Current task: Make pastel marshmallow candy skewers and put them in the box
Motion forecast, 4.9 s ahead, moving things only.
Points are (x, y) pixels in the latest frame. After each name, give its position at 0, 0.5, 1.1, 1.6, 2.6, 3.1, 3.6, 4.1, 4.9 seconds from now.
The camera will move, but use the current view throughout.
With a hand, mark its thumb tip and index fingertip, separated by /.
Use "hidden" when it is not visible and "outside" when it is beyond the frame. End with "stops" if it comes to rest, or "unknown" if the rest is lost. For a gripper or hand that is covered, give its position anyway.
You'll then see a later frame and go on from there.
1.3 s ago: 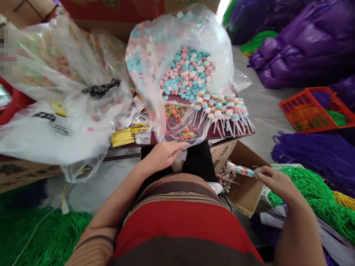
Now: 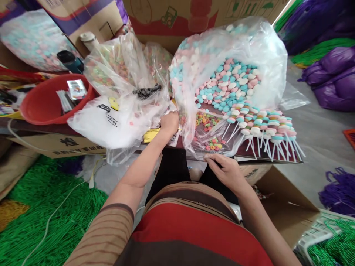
clear printed candy wrapper: hidden hidden (177, 119) (192, 123) (207, 140) (209, 141) (209, 137) (206, 137) (204, 143)
left hand: (174, 116)/(174, 115) (172, 118)/(175, 117) (175, 117)/(175, 119) (190, 123)/(191, 121) (208, 140)/(206, 140) (206, 140)/(208, 140) (205, 137)/(207, 137) (208, 140)/(198, 140) (206, 143)/(193, 151)
right hand: (206, 159)/(200, 159) (191, 134)/(188, 131) (194, 132)/(191, 130) (205, 118)/(208, 122) (218, 131)/(218, 145) (218, 132)/(223, 150) (218, 134)/(216, 142) (218, 138)/(225, 120) (218, 134)/(223, 121)

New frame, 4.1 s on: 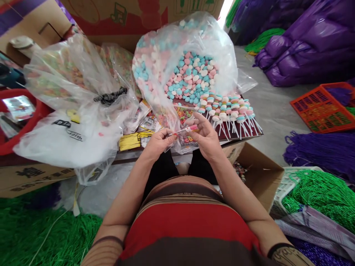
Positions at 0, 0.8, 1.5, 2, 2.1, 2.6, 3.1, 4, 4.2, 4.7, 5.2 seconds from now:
clear printed candy wrapper: (179, 132) (178, 139) (173, 127) (173, 121) (173, 120) (167, 123) (173, 127) (177, 130) (177, 131) (176, 137) (172, 123)
pink and white marshmallow skewer: hidden hidden hidden (246, 110) (248, 109) (222, 119) (205, 131) (209, 131) (207, 135) (200, 140) (203, 134)
left hand: (180, 135)/(173, 137) (180, 139)/(172, 149) (172, 128)/(171, 129) (173, 124)/(171, 125) (173, 124)/(171, 124) (167, 126)/(167, 127) (171, 131)/(173, 131) (173, 130)/(175, 130) (175, 131)/(176, 132) (183, 133)/(179, 136) (181, 141)/(183, 143)
right hand: (188, 132)/(192, 113) (188, 128)/(191, 115) (250, 109)/(249, 101) (251, 117)/(246, 119) (255, 117)/(250, 116) (238, 135)/(235, 131) (231, 140)/(227, 138) (240, 137)/(238, 138) (238, 137)/(236, 140) (227, 142)/(224, 144) (224, 144)/(218, 143)

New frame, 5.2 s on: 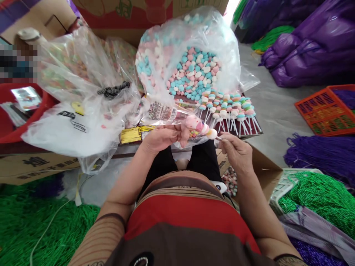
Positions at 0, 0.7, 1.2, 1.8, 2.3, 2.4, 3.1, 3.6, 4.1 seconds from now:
clear printed candy wrapper: (172, 116) (158, 83) (158, 88) (154, 87) (153, 100) (156, 103) (167, 98) (163, 104) (168, 106)
pink and white marshmallow skewer: (202, 129) (176, 107) (174, 107) (173, 114) (165, 115) (167, 116) (172, 118) (172, 118) (173, 114)
left hand: (179, 133)/(182, 137) (166, 76)/(170, 78) (168, 93)/(172, 86) (174, 95)/(177, 109) (150, 78)/(158, 81) (160, 85)/(162, 96) (158, 100)/(176, 102) (174, 110)/(180, 113) (179, 122)/(184, 115)
right hand: (222, 140)/(217, 139) (189, 126)/(185, 130) (186, 124)/(182, 129) (179, 130)/(177, 131) (178, 134)/(174, 138) (178, 133)/(175, 136) (179, 135)/(178, 141) (181, 130)/(179, 138) (183, 127)/(177, 128)

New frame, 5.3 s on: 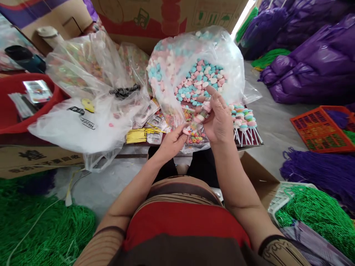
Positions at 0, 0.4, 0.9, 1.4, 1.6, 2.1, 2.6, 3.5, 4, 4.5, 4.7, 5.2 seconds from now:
clear printed candy wrapper: (203, 113) (204, 118) (200, 119) (195, 111) (193, 110) (194, 111) (194, 113) (192, 112) (191, 110) (194, 112) (190, 109) (187, 108)
pink and white marshmallow skewer: (200, 117) (201, 121) (198, 122) (193, 114) (191, 114) (192, 115) (192, 116) (190, 115) (189, 113) (192, 115) (189, 113) (185, 114)
left hand: (189, 134)/(189, 128) (190, 133)/(189, 137) (194, 130)/(191, 131) (191, 122)/(184, 123) (189, 124)/(185, 116) (189, 126)/(187, 115) (185, 129)/(189, 119) (184, 130)/(186, 119) (183, 128)/(186, 117) (184, 122)/(183, 115) (185, 123)/(186, 120) (187, 126)/(186, 130)
right hand: (215, 97)/(204, 87) (219, 104)/(207, 94) (214, 107)/(203, 96) (209, 112)/(215, 91) (193, 125)/(194, 125) (192, 126)/(189, 127) (195, 127)/(191, 130) (189, 124)/(186, 123) (189, 124)/(186, 124) (189, 129)/(186, 132) (192, 127)/(189, 128) (191, 125)/(187, 124)

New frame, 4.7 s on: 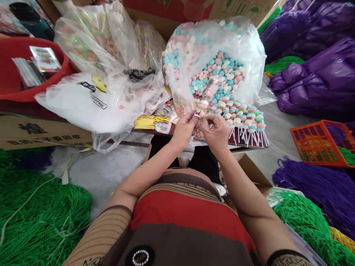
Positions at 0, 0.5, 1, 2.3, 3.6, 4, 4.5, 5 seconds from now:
clear printed candy wrapper: (207, 100) (205, 98) (204, 100) (207, 99) (200, 102) (207, 103) (209, 99) (202, 94)
left hand: (199, 114)/(200, 112) (202, 117)/(200, 121) (202, 117)/(199, 122) (201, 116)/(204, 112) (199, 117)/(198, 107) (196, 118)/(195, 109) (201, 117)/(203, 108) (193, 113)/(197, 103)

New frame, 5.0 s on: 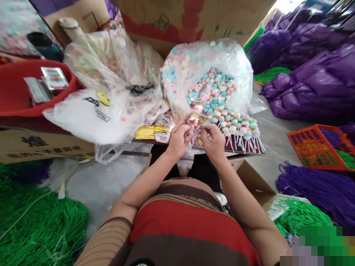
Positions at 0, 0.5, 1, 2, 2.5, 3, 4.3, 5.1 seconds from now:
clear printed candy wrapper: (199, 106) (208, 100) (208, 117) (215, 108) (222, 111) (217, 110) (210, 112) (205, 117)
pink and white marshmallow skewer: (197, 111) (208, 108) (212, 130) (215, 111) (220, 115) (215, 114) (209, 115) (204, 119)
gold twist tie: hidden hidden hidden hidden (220, 142) (214, 141) (207, 129) (207, 141)
left hand: (191, 123)/(194, 114) (212, 129)/(206, 113) (214, 99)/(224, 84) (225, 128)/(220, 128) (221, 134)/(216, 136) (210, 128)/(209, 133) (211, 124)/(204, 130) (202, 126)/(201, 123)
right hand: (203, 130)/(200, 128) (202, 135)/(197, 139) (220, 155)/(205, 158) (215, 142)/(207, 137) (221, 131)/(215, 130) (216, 133)/(211, 133) (211, 131)/(207, 129) (203, 132)/(201, 134)

